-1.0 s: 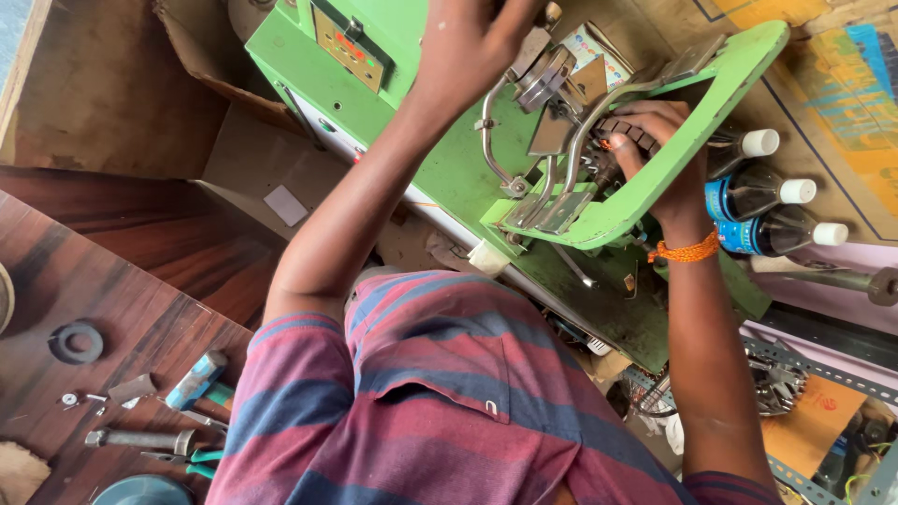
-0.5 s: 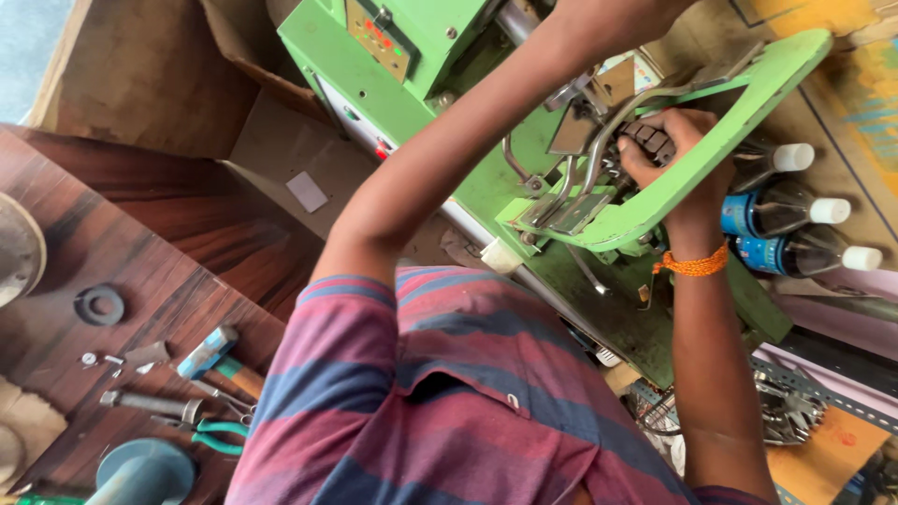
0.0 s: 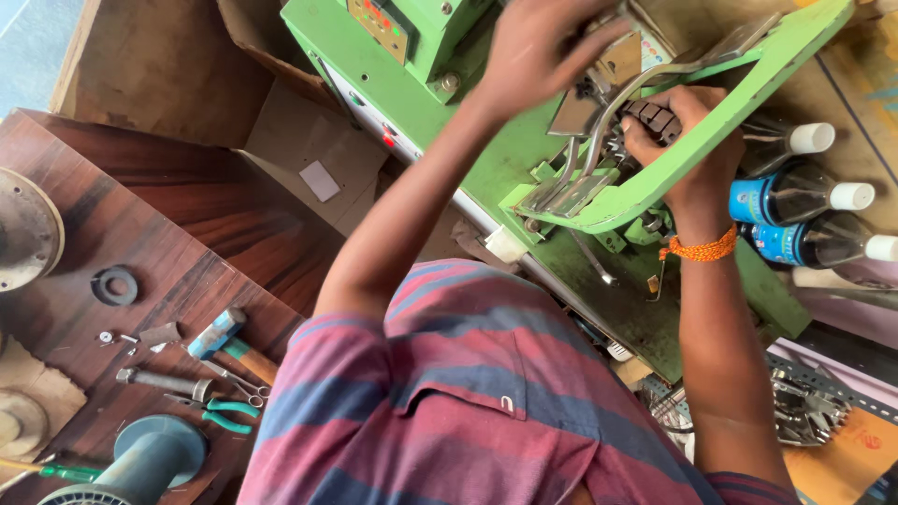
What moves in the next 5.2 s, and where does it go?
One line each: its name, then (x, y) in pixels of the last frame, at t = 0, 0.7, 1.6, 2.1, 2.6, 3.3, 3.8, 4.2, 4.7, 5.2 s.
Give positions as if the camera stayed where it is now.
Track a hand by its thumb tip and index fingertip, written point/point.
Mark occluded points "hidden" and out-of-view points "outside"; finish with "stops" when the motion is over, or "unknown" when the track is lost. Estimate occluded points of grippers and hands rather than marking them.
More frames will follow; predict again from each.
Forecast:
left hand: (601, 32)/(589, 18) (552, 185)/(568, 173) (512, 163)/(536, 139) (385, 159)/(380, 148) (356, 168)/(357, 154) (365, 189)/(400, 191) (366, 190)/(400, 195) (410, 200)/(422, 214) (428, 220)/(420, 220) (426, 240)/(421, 235)
right hand: (633, 128)/(652, 116) (649, 114)/(663, 100) (645, 125)/(662, 112) (642, 127)/(656, 121) (621, 107)/(645, 109) (641, 128)/(640, 97) (714, 143)/(685, 101) (707, 135)/(680, 123) (711, 139)/(692, 120) (698, 119)/(656, 112)

